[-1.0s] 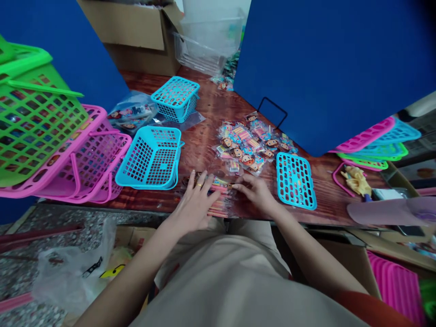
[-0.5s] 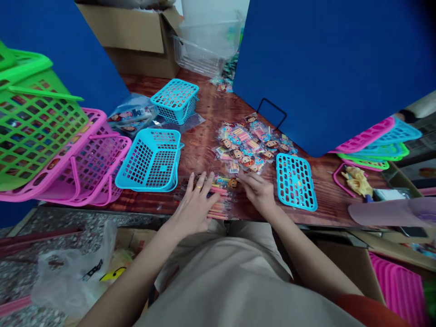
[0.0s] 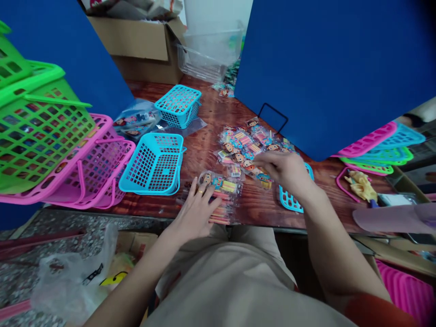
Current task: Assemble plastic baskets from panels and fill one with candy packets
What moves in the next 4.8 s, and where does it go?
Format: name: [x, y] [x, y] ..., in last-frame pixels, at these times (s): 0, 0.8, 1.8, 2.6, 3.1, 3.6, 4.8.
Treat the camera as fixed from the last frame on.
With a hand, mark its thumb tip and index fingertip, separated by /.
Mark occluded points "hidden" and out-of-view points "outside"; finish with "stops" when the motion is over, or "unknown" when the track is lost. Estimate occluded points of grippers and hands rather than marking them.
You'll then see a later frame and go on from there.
cartoon packet of yellow candy: [220, 183] [216, 192] hidden hidden hidden hidden hidden
cartoon packet of yellow candy: [259, 174] [224, 182] [223, 194] stops
left hand: [211, 221]/[218, 203] [215, 222]/[220, 205] [220, 217]/[227, 187] [219, 219]/[223, 200] stops
right hand: [258, 163]/[250, 164] [236, 195]/[226, 179] [236, 167]/[233, 172] [220, 154]/[223, 136] [227, 165]/[229, 158] [222, 154]/[230, 150] [234, 175]/[231, 164]

